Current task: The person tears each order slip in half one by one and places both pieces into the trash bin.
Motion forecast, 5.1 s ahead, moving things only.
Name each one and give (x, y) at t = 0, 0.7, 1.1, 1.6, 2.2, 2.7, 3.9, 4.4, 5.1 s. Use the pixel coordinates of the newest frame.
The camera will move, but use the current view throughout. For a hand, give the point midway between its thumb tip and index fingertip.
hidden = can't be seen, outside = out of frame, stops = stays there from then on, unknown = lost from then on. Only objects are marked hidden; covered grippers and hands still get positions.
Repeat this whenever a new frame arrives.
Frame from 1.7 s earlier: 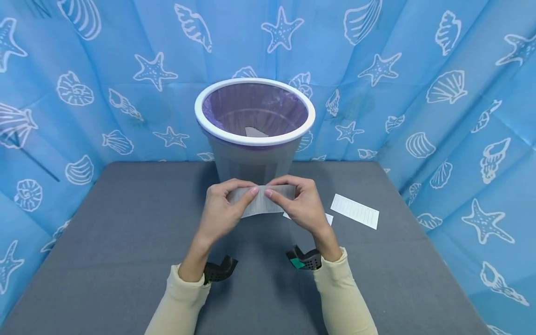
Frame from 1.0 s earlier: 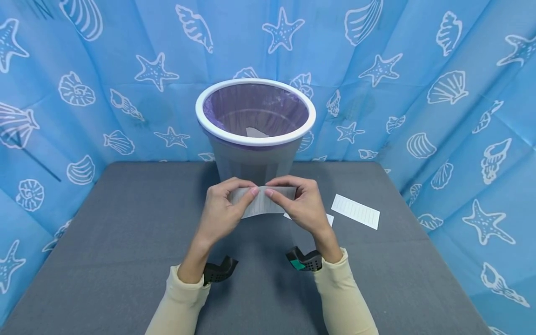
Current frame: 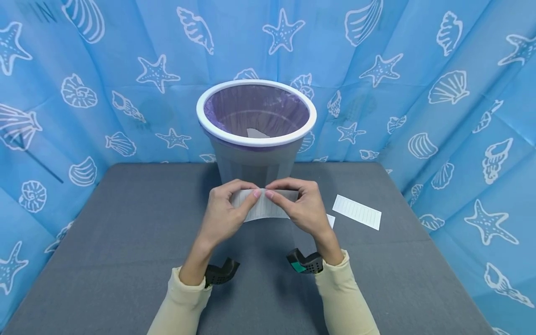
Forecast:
white paper order slip: (263, 206) (262, 212) (260, 212) (264, 205) (269, 199) (276, 205) (289, 150) (287, 93) (277, 78)
left hand: (266, 193) (265, 194) (264, 192) (259, 190) (253, 186) (247, 185) (247, 121) (257, 61) (251, 50)
right hand: (272, 193) (270, 195) (270, 194) (274, 191) (279, 190) (284, 189) (296, 129) (292, 68) (276, 57)

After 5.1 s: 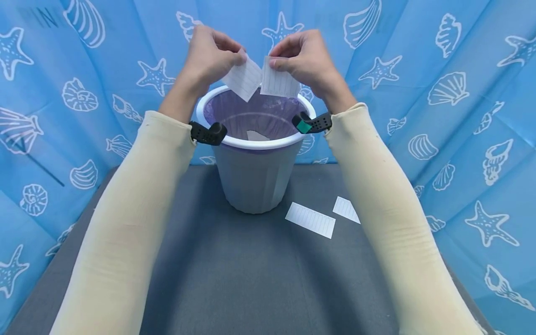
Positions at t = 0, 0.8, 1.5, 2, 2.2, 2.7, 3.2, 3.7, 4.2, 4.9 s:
left hand: (250, 53) (249, 72) (241, 107) (234, 151) (237, 166) (240, 183) (238, 187) (253, 196) (286, 216) (286, 218)
right hand: (275, 61) (275, 77) (296, 110) (306, 148) (306, 163) (307, 186) (311, 187) (317, 197) (322, 211) (319, 221)

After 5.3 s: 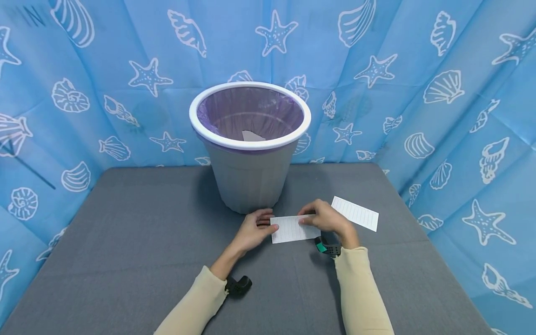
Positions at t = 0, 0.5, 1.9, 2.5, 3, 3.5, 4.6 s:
white paper order slip: (295, 229) (282, 227) (256, 205) (256, 209) (257, 209) (254, 209) (268, 203)
left hand: (280, 218) (280, 217) (259, 195) (259, 196) (258, 195) (256, 193) (245, 189)
right hand: (303, 221) (285, 218) (266, 196) (265, 197) (265, 196) (265, 196) (275, 193)

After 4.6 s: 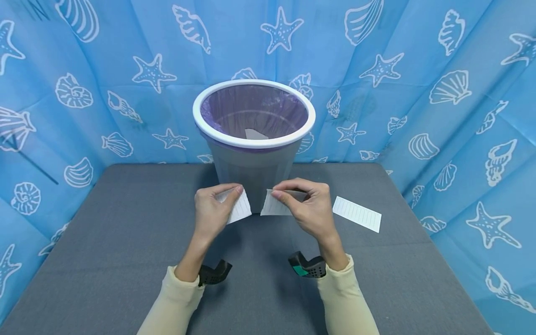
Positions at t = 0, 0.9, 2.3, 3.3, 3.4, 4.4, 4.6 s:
white paper order slip: (273, 204) (271, 205) (284, 83) hidden hidden hidden hidden
left hand: (248, 188) (255, 190) (249, 43) (248, 60) (246, 63) (228, 117) (229, 133)
right hand: (278, 193) (275, 192) (282, 61) (270, 70) (272, 73) (298, 125) (304, 139)

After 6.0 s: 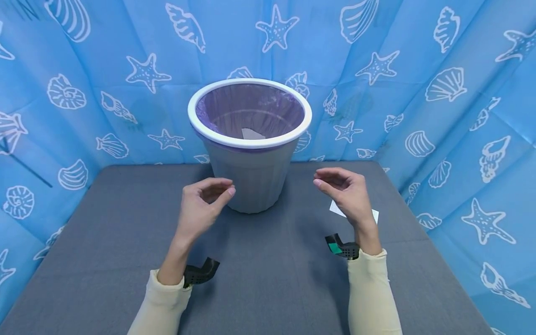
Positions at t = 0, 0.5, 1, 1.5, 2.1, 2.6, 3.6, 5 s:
white paper order slip: (338, 208) (338, 208) (351, 210) (346, 211) (333, 227) (323, 218) (258, 195) (253, 208)
left hand: (238, 187) (271, 201) (308, 203) (322, 201) (329, 219) (319, 208) (254, 187) (258, 191)
right hand: (322, 178) (354, 187) (367, 205) (361, 212) (342, 219) (331, 208) (273, 187) (265, 193)

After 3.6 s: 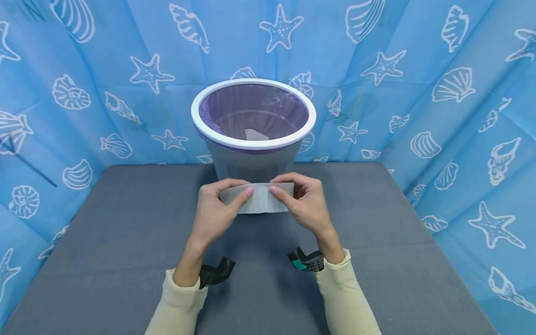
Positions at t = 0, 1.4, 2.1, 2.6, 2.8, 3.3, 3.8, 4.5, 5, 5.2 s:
white paper order slip: (261, 198) (256, 211) (253, 212) (252, 211) (253, 209) (261, 201) (269, 206) (272, 202) (293, 158) (293, 135)
left hand: (258, 189) (261, 192) (259, 192) (253, 190) (250, 187) (243, 182) (241, 182) (242, 179) (230, 134) (234, 105)
right hand: (277, 188) (268, 194) (266, 193) (266, 194) (266, 195) (272, 195) (277, 193) (283, 185) (303, 137) (300, 110)

